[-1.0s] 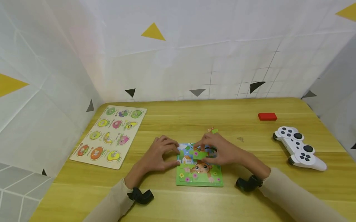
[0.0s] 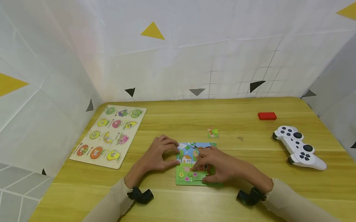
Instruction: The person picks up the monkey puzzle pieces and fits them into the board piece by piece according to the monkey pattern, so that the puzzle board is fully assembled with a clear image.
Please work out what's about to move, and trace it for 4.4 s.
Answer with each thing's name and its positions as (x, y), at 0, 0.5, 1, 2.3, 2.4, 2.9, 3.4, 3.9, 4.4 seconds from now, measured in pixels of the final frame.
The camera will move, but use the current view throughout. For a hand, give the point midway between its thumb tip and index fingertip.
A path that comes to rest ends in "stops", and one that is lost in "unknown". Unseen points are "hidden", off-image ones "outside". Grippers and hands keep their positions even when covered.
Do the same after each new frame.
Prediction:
right hand: (202, 178) (201, 178) (199, 177) (215, 137) (215, 135) (216, 132) (216, 133) (217, 133) (218, 136)

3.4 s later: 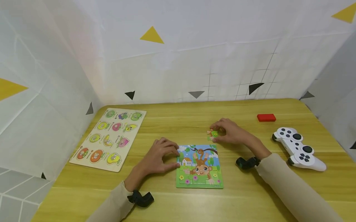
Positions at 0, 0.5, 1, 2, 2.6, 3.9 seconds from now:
monkey puzzle piece with yellow flower: (212, 134) (213, 135) (214, 137) (211, 168) (212, 176) hidden
right hand: (216, 134) (216, 135) (217, 138) (214, 168) (214, 177) unknown

